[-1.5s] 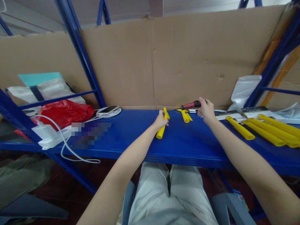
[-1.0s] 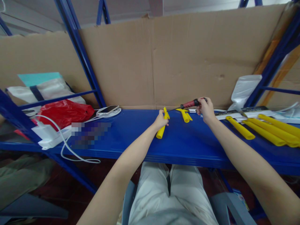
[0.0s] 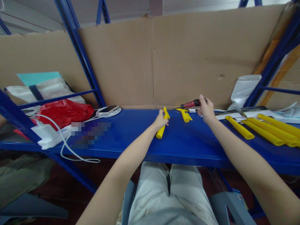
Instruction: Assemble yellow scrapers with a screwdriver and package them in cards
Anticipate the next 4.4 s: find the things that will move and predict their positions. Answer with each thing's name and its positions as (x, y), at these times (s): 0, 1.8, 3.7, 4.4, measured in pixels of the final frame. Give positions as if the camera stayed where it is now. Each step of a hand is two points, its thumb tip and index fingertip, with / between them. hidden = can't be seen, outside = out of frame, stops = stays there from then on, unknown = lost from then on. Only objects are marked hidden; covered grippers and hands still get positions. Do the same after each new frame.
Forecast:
red and black screwdriver: (188, 105) hidden hidden (172, 123)

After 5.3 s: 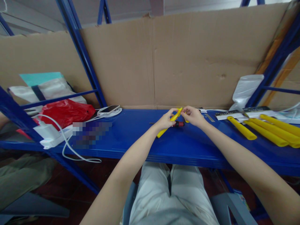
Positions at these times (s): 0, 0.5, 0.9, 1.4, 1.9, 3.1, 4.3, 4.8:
yellow scraper: (170, 122) (167, 120) (167, 121) (172, 123) (171, 122) (174, 111) (177, 114) (178, 114)
metal scraper blade: hidden hidden hidden (184, 108) hidden (208, 114) (189, 107) (210, 117)
yellow clamp plate: hidden hidden hidden hidden (183, 111) (176, 106) (176, 110) (176, 110)
left hand: (174, 123)/(179, 111) (171, 120)/(172, 107) (172, 120)/(174, 108) (180, 120)/(178, 111) (178, 118)/(178, 111) (167, 118)/(178, 108) (169, 121)/(180, 116) (170, 122)/(180, 117)
right hand: (180, 113)/(182, 113) (197, 113)/(197, 114) (205, 117)/(205, 118) (194, 101)/(188, 107) (191, 104)/(179, 106) (213, 108)/(202, 110) (191, 110)/(193, 113) (208, 116)/(214, 119)

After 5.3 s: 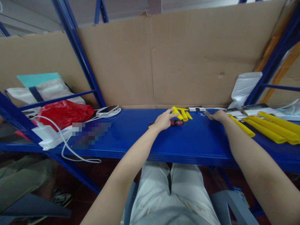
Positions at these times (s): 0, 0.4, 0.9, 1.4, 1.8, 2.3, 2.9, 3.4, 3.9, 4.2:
yellow clamp plate: (175, 109) (175, 109) (175, 109) (176, 109) (180, 110) (191, 105) (189, 115) (190, 117) hidden hidden
left hand: (168, 120)/(178, 115) (168, 120)/(178, 115) (168, 120)/(178, 115) (169, 120)/(180, 113) (170, 121)/(179, 107) stops

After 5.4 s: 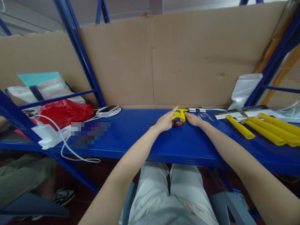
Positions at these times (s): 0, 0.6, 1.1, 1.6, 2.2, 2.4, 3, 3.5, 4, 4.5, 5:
yellow scraper: (177, 115) (177, 114) (177, 114) (177, 115) (177, 115) (177, 115) (176, 115) (181, 108) (187, 110) (186, 108) (184, 114)
left hand: (170, 122)/(178, 106) (169, 121)/(177, 106) (170, 121)/(178, 106) (169, 122)/(178, 106) (169, 121)/(178, 107) (169, 121)/(178, 106) (169, 120)/(177, 106) (169, 121)/(177, 105) (179, 119)/(183, 112) (188, 116)/(189, 110) (184, 117)/(184, 113)
right hand: (187, 116)/(184, 113) (185, 118)/(183, 115) (181, 116)/(180, 114) (180, 116)/(179, 114) (181, 118)/(180, 114) (180, 117)/(179, 114) (175, 117)/(173, 116) (189, 105)/(187, 103) (194, 103)/(195, 100) (188, 107)/(194, 97) (182, 119)/(182, 116)

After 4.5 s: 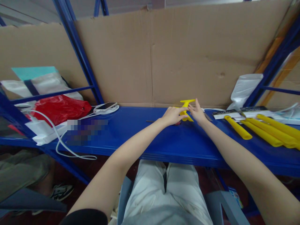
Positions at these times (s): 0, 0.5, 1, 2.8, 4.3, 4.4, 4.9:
yellow scraper: (185, 107) (182, 113) stops
yellow scraper: (237, 128) (237, 128) (237, 128) hidden (194, 124) (194, 123) (189, 122)
black and white packaging card: (226, 114) (226, 114) (226, 114) hidden (183, 106) (183, 105) (185, 102)
left hand: (186, 116)/(188, 109) (182, 116)/(183, 112) (179, 116)/(181, 116) (179, 118)/(180, 115) (181, 108)/(179, 104) (181, 108)/(180, 106) (181, 107)/(185, 104)
right hand: (186, 106)/(194, 96) (181, 118)/(180, 115) (183, 118)/(180, 115) unknown

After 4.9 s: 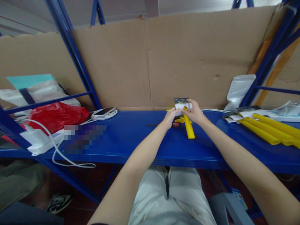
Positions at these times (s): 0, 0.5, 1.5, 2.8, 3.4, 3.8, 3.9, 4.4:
red and black screwdriver: (173, 125) (173, 125) (173, 125) (173, 125) (173, 125) (173, 125) (170, 126) (172, 117)
yellow scraper: (188, 124) (189, 124) (160, 107) (166, 115) (168, 118) (167, 118) (164, 118) (158, 120)
black and white packaging card: (182, 104) (180, 104) (175, 106) (191, 109) stops
left hand: (180, 109)/(183, 106) (181, 110)/(183, 108) (162, 103)/(165, 101) (167, 111)/(167, 108) (172, 107)/(173, 109) (171, 106)/(175, 108) (168, 106)/(172, 109) (161, 109)/(165, 111)
right hand: (182, 110)/(184, 99) (182, 109)/(183, 98) (182, 107)/(185, 106) (198, 107)/(199, 103) (189, 114)/(186, 111) (177, 127)/(175, 123) (176, 128)/(174, 124) (179, 115)/(180, 115)

